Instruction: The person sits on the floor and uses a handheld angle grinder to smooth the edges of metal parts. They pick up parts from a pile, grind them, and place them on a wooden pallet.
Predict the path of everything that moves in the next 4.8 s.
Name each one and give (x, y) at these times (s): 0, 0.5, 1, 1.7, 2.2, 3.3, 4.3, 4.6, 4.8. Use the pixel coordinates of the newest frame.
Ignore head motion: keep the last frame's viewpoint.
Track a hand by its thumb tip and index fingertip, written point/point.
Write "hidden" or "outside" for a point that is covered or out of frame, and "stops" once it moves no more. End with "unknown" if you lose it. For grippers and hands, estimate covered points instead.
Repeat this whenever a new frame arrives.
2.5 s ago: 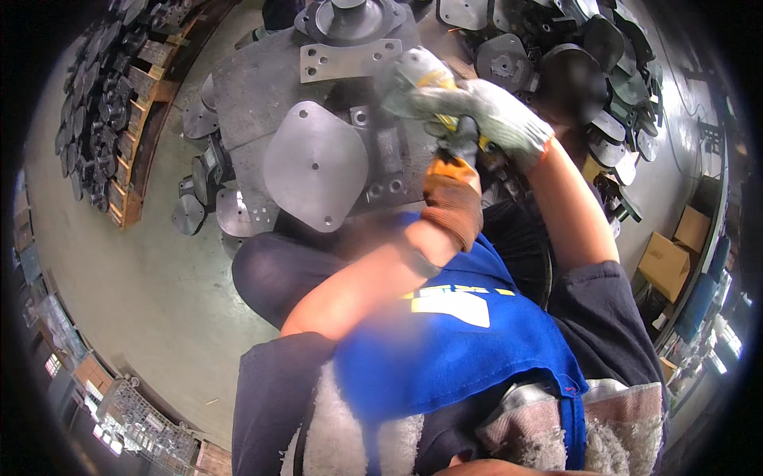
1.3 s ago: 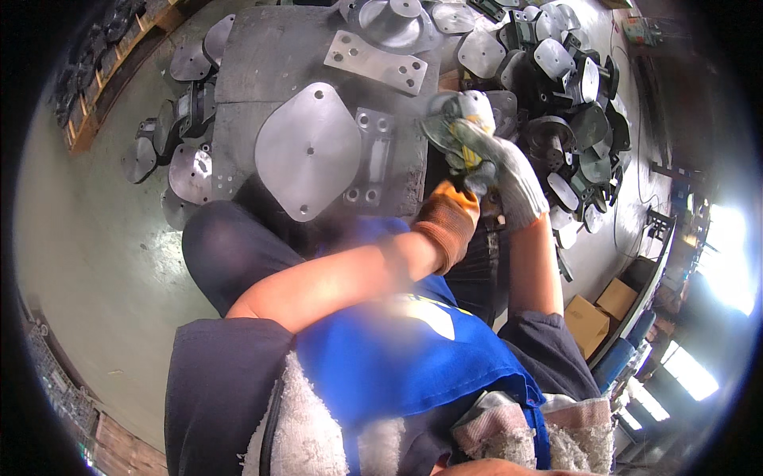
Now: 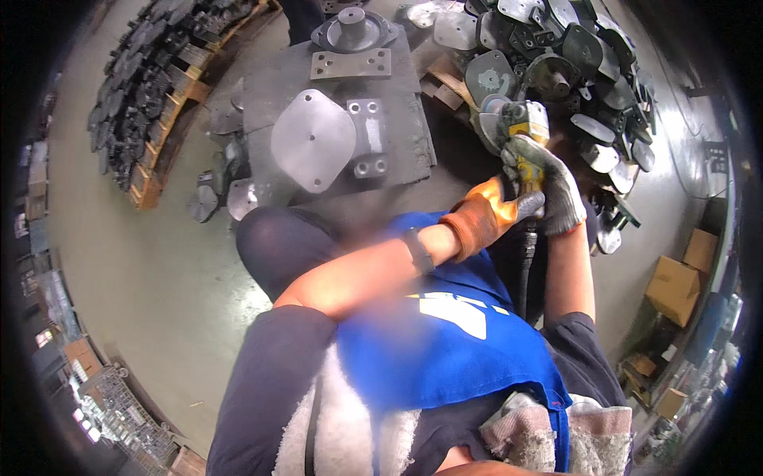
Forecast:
yellow angle grinder: (526, 143) (526, 185) (525, 171) (448, 84) (438, 74) (452, 87) (458, 99) (496, 153) (480, 176)
left hand: (530, 212)/(526, 188) (388, 203)/(392, 192) (306, 85)/(278, 82) (470, 145)/(471, 120) (455, 135)/(455, 116) (462, 168)/(467, 139) (464, 155)/(464, 146) (481, 165)/(454, 146) (269, 73)/(245, 79)
right hand: (523, 141)/(510, 139) (516, 175)/(508, 176) (513, 160)/(505, 158) (428, 78)/(421, 85) (417, 65)/(413, 73) (432, 77)/(427, 89) (437, 95)/(437, 104) (488, 148)/(480, 148) (465, 173)/(460, 174)

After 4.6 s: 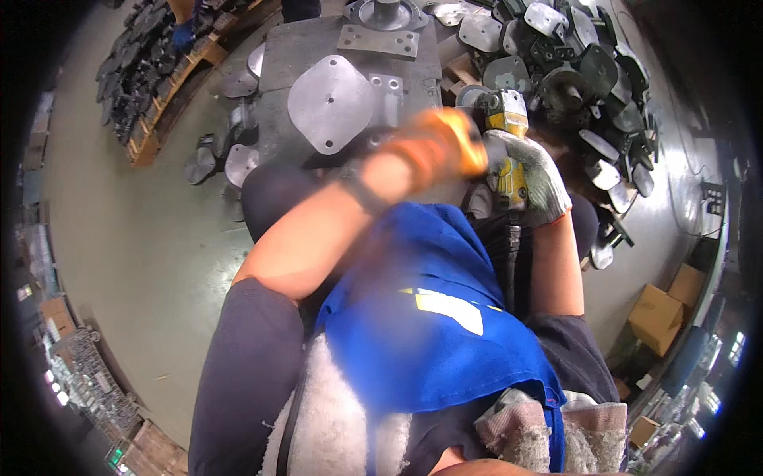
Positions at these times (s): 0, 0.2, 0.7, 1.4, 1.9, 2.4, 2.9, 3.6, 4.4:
yellow angle grinder: (508, 140) (490, 161) (469, 165) (442, 155) (443, 157) (434, 129) (436, 126) (441, 132) (447, 145)
left hand: (492, 151)/(465, 132) (295, 35)/(268, 39) (398, 149)/(380, 142) (455, 177)/(454, 160) (457, 163)/(462, 164) (441, 152)/(432, 159) (433, 150)/(434, 156) (442, 153)/(437, 164) (315, 62)/(291, 47)
right hand: (501, 134)/(493, 134) (476, 154)/(470, 157) (455, 167)/(443, 170) (428, 165)/(416, 165) (428, 160)/(418, 163) (429, 130)/(409, 126) (432, 122)/(413, 123) (433, 129)/(420, 134) (427, 146)/(431, 157)

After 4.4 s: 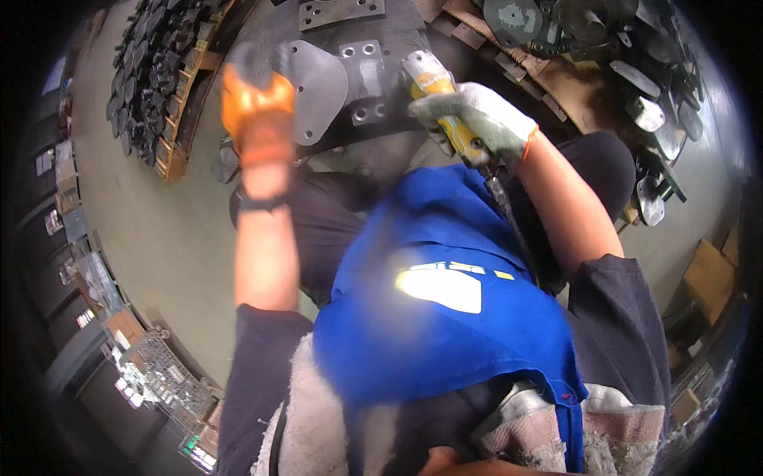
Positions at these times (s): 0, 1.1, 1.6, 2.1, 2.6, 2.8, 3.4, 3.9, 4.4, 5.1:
yellow angle grinder: (442, 104) (412, 150) (413, 138) (421, 135) (417, 129) (424, 128) (432, 116) (446, 120) (427, 123) (431, 126)
left hand: (274, 58)/(249, 52) (278, 59)/(277, 55) (284, 52)/(274, 52) (288, 54)/(274, 55) (286, 56)/(279, 53) (280, 59)/(274, 54) (293, 49)/(271, 59) (290, 47)/(273, 53) (280, 58)/(275, 54) (279, 58)/(275, 54)
right hand: (418, 111)/(429, 121) (390, 174)/(410, 172) (389, 159)/(409, 159) (396, 155)/(412, 153) (395, 146)/(408, 147) (399, 143)/(415, 144) (406, 122)/(419, 128) (427, 126)/(436, 130) (400, 137)/(417, 143) (405, 141)/(420, 145)

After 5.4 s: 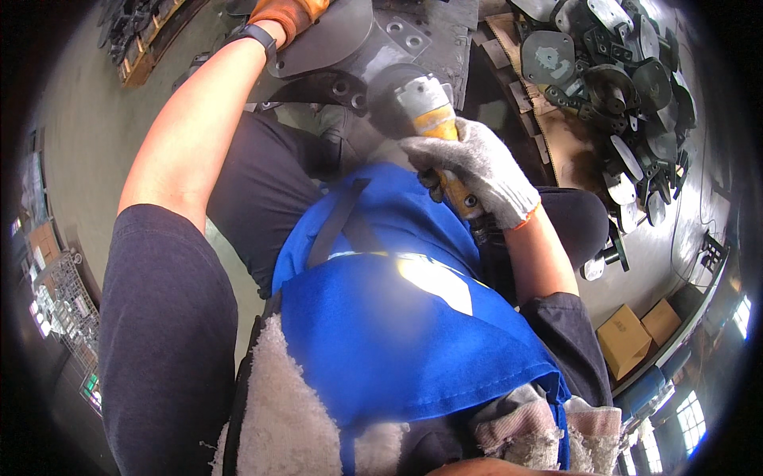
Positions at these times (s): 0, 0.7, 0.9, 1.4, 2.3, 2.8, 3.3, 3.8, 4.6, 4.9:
yellow angle grinder: (439, 137) (442, 141) (436, 145) (425, 128) (432, 117) (438, 116) (453, 112) (452, 116) (453, 142) (421, 135)
right hand: (407, 148)/(419, 155) (412, 154)/(425, 159) (406, 157)/(420, 161) (391, 147)/(406, 148) (402, 129)/(416, 138) (406, 122)/(416, 130) (425, 109)/(430, 123) (423, 116)/(428, 128) (421, 150)/(432, 156) (393, 151)/(408, 156)

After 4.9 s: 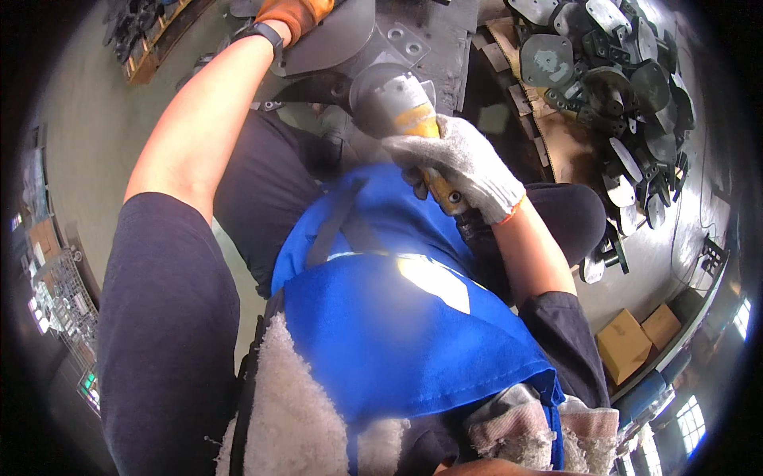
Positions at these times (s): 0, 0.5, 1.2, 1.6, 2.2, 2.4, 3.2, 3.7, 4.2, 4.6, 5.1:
yellow angle grinder: (420, 134) (428, 139) (435, 126) (496, 125) (542, 125) (528, 119) (533, 130) (538, 135) (611, 178) (615, 239) (610, 243)
metal bracket with shiny diamond plate: (343, 42) (344, 42) (346, 41) (346, 37) (342, 33) (273, 28) (194, 154) (232, 155) (227, 153) hidden hidden
left hand: outside outside outside outside outside outside/(247, 0) (180, 141)/(179, 153) (248, 171)/(237, 175) (188, 70)/(208, 62) outside (536, 26)/(513, 46)
right hand: (392, 150)/(407, 155) (399, 150)/(412, 158) (404, 139)/(417, 146) (477, 123)/(469, 124) (542, 108)/(526, 100) (528, 104)/(513, 95) (530, 127)/(513, 119) (548, 122)/(528, 115) (632, 177)/(617, 147) (630, 250)/(627, 224) (624, 259)/(619, 242)

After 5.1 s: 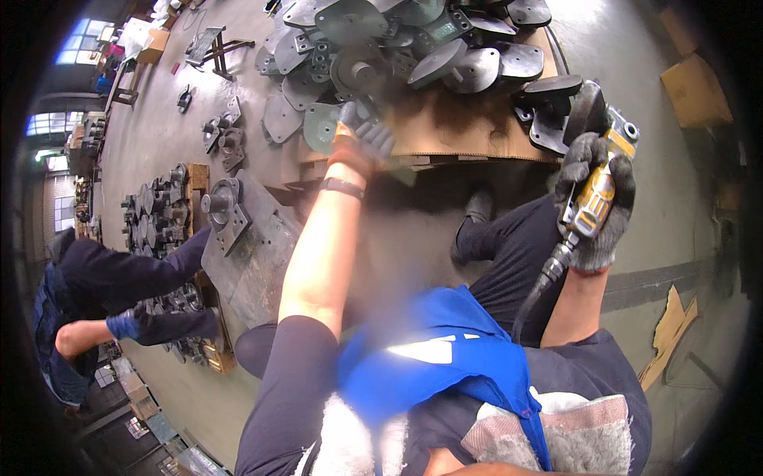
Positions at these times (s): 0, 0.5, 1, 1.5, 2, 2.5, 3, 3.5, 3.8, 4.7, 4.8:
yellow angle grinder: (603, 169) (597, 155) (589, 147) (580, 160) (562, 142) (554, 135) (556, 137) (552, 144) (549, 144) (480, 259) (491, 264)
dark metal bracket with round boss: (361, 75) (367, 84) (376, 86) (342, 218) (303, 314) (328, 322) (327, 289) (313, 298) (318, 297) (311, 271) (320, 249)
left hand: (351, 99)/(375, 118) (345, 66)/(369, 77) (369, 88)/(378, 92) (312, 224)/(335, 210) (266, 300)/(277, 287) (248, 376)/(243, 364) (354, 326)/(336, 316) (300, 301)/(284, 296) (271, 301)/(282, 291) (254, 295)/(254, 292) (261, 271)/(264, 264)
right hand: (630, 159)/(608, 153) (619, 147)/(595, 149) (609, 139)/(588, 141) (597, 131)/(569, 134) (584, 126)/(541, 106) (565, 112)/(528, 97) (557, 113)/(521, 99) (547, 124)/(517, 109) (544, 134)/(509, 120) (477, 281)/(460, 263) (481, 288)/(466, 271)

